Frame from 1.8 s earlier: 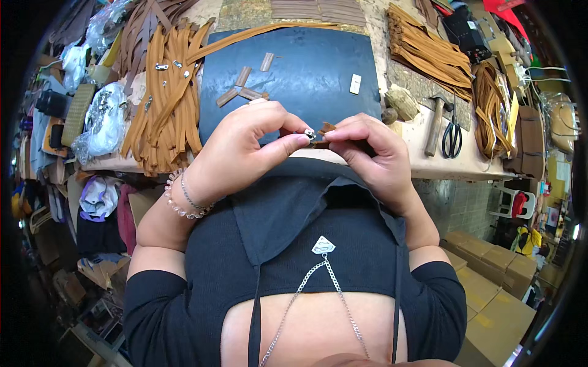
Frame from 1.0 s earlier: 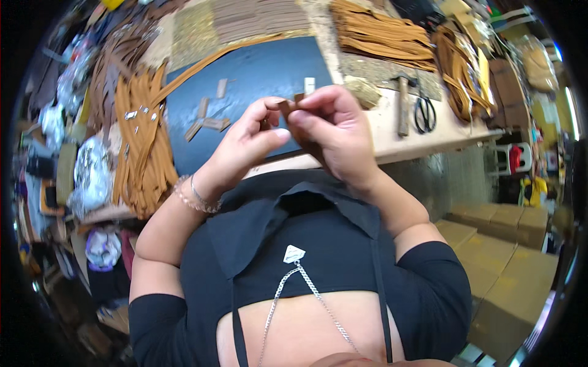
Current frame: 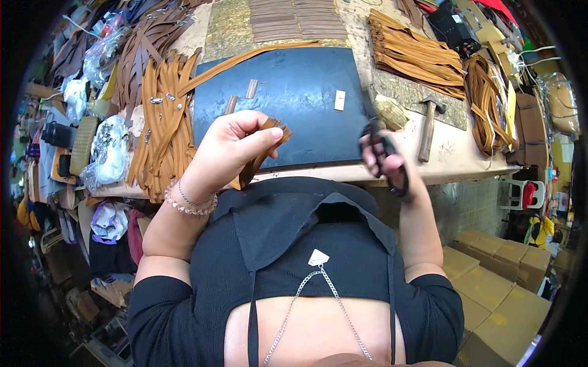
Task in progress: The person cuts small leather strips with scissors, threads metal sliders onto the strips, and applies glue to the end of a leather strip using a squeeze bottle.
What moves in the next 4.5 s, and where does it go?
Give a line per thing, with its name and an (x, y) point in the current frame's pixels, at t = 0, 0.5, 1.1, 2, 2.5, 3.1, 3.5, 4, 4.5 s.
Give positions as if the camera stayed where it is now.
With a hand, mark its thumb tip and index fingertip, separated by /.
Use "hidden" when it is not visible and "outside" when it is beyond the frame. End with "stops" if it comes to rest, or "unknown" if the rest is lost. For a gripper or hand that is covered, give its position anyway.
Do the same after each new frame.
tan zipper strip: (257, 158) (251, 166) (247, 170) (257, 163) (299, 154) (306, 142) (294, 133) (297, 171) (298, 165)
small metal zipper slider: hidden hidden hidden hidden hidden hidden hidden (275, 146) (285, 159)
black scissors: (382, 147) (324, 164) (324, 161) (443, 131) (451, 143) stops
left hand: (278, 132)/(279, 140) (272, 137)/(274, 145) (271, 131)/(274, 138) (277, 129)/(280, 134) (317, 126)/(320, 128) (270, 130)/(285, 121) (276, 149)/(288, 157) (266, 151)/(272, 152) (274, 168)/(276, 159)
right hand: (386, 133)/(366, 139) (331, 200)/(321, 163) (325, 197)/(324, 162) (433, 127)/(438, 126) (389, 111)/(396, 86) (296, 147)/(294, 130) (289, 154)/(294, 147) (307, 160)/(301, 148) (307, 168)/(300, 157)

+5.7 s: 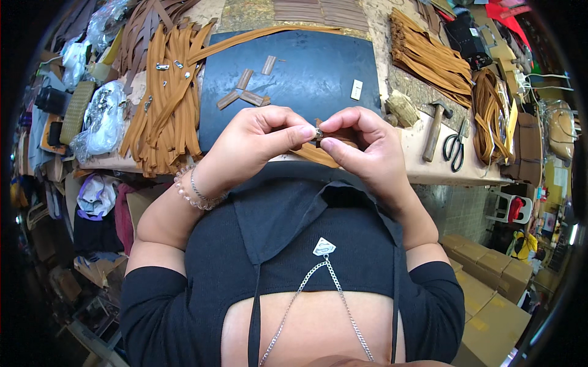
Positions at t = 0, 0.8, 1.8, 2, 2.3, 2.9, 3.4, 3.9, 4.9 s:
tan zipper strip: (322, 152) (319, 153) (334, 138) (335, 137) (335, 135) (325, 133) (319, 132) (320, 135) (290, 142)
left hand: (310, 132)/(314, 138) (313, 123)/(314, 135) (315, 139)/(319, 144) (315, 143)/(315, 141) (317, 147)/(315, 138) (308, 146)/(305, 132) (309, 150)/(301, 140) (311, 149)/(304, 138) (312, 144)/(309, 141)
right hand: (324, 143)/(323, 131) (327, 135)/(337, 131) (333, 148)/(354, 139) (333, 148)/(358, 144) (333, 146)/(356, 148) (329, 145)/(344, 133) (332, 151)/(342, 152) (331, 147)/(333, 136) (327, 147)/(328, 131)

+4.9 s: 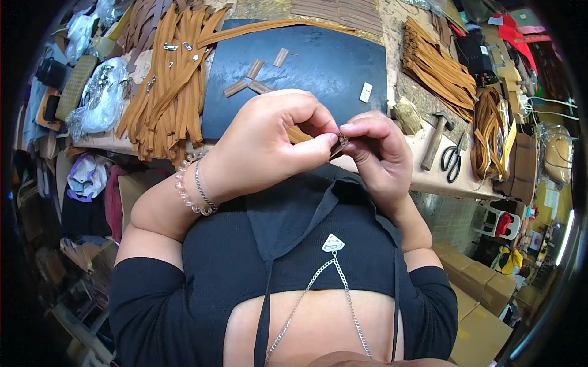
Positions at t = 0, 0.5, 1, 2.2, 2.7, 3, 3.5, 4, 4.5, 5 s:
tan zipper strip: (303, 138) (310, 141) (308, 135) (339, 150) (329, 154) (346, 157) (343, 135) (347, 153) (343, 151) (335, 149)
small metal zipper slider: (341, 139) (351, 147) (347, 142) (343, 172) (337, 160) (335, 161) (333, 157) hidden hidden hidden
left hand: (326, 143)/(323, 139) (337, 140)/(335, 138) (332, 135)/(346, 120) (329, 179)/(340, 161) (323, 169)/(326, 153) (325, 164)/(328, 156) (327, 170)/(335, 148) (318, 172)/(334, 166) (323, 182)/(327, 162) (318, 170)/(324, 155)
right hand: (338, 147)/(342, 131) (349, 146)/(353, 140) (350, 151)/(362, 130) (348, 170)/(362, 165) (339, 167)/(360, 161) (337, 167)/(371, 160) (346, 162)/(364, 156) (347, 205)/(353, 211) (344, 204)/(352, 199) (336, 163)/(340, 145)

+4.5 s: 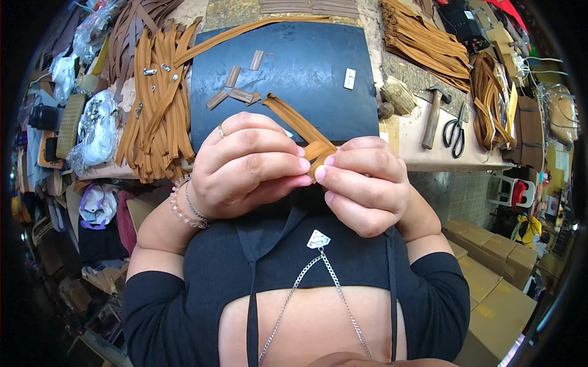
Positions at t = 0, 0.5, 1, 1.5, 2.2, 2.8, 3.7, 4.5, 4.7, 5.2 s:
tan zipper strip: (318, 149) (310, 147) (312, 143) (299, 95) (241, 121) (239, 122) (231, 123) stops
yellowish wax block: (398, 95) (398, 95) (398, 95) (398, 95) (398, 95) (398, 95) (315, 98) (327, 108) (322, 111) (323, 120)
left hand: (303, 183)/(300, 164) (297, 172)/(297, 156) (263, 134)/(275, 115) (225, 90)/(245, 72) (301, 119)/(317, 109) (302, 123)/(309, 115) (298, 117)/(298, 115) (298, 116)/(298, 115) (299, 113)/(298, 113) (295, 116)/(300, 116)
right hand: (329, 203)/(333, 198) (318, 161)/(315, 142) (330, 160)/(327, 145) (359, 117)/(360, 119) (376, 109)/(385, 103) (382, 102)/(396, 82) (323, 115)/(317, 86) (330, 124)/(324, 97) (330, 124)/(324, 99) (328, 133)/(322, 108)

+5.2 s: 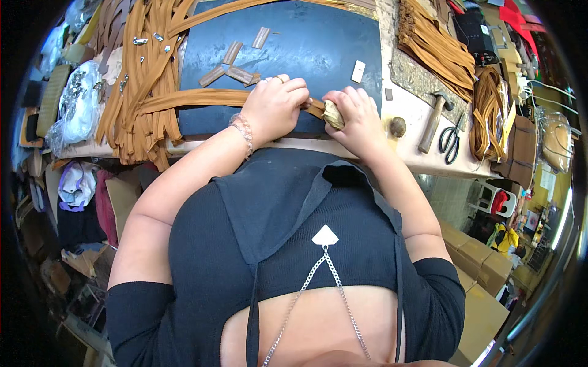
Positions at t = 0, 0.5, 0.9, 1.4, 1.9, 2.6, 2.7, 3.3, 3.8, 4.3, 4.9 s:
yellowish wax block: (333, 114) (354, 131) (335, 117) (332, 108) (341, 107) (337, 113) (347, 113) (338, 99) (332, 104) (337, 107) (359, 109)
right hand: (328, 124)/(327, 97) (348, 139)/(345, 114) (331, 125)/(329, 99) (324, 118)/(325, 92) (333, 117)/(336, 90) (333, 119)/(332, 94) (339, 120)/(339, 96) (328, 109)/(330, 83) (324, 114)/(324, 88) (328, 116)/(328, 90) (343, 112)/(348, 89)

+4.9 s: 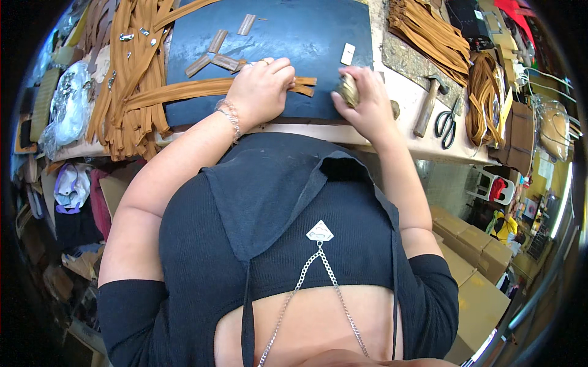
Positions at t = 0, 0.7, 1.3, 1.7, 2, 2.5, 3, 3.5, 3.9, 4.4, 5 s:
tan zipper strip: (216, 87) (216, 87) (215, 86) (202, 90) (293, 93) (299, 114) (306, 104) (297, 125) (298, 106) (298, 117) (299, 125)
small metal zipper slider: hidden hidden hidden hidden hidden (286, 82) (287, 105) (275, 86) (283, 105) (288, 116) (293, 112)
yellowish wax block: (348, 90) (341, 92) (361, 85) (399, 69) stops
left hand: (287, 84)/(286, 82) (286, 83)/(285, 81) (288, 82)/(282, 80) (297, 78)/(292, 76) (295, 48)/(303, 43) (279, 84)/(288, 61) (279, 100)/(287, 87) (266, 95)/(274, 90) (274, 116)/(274, 108) (279, 124)/(277, 117) (282, 112)/(285, 119)
right hand: (334, 97)/(338, 73) (335, 99)/(334, 75) (351, 92)/(355, 68) (368, 65)/(389, 44) (335, 52)/(325, 40) (303, 95)/(303, 78) (293, 111)/(294, 99) (312, 113)/(303, 103) (311, 117)/(302, 107) (317, 118)/(302, 113) (307, 127)/(304, 111)

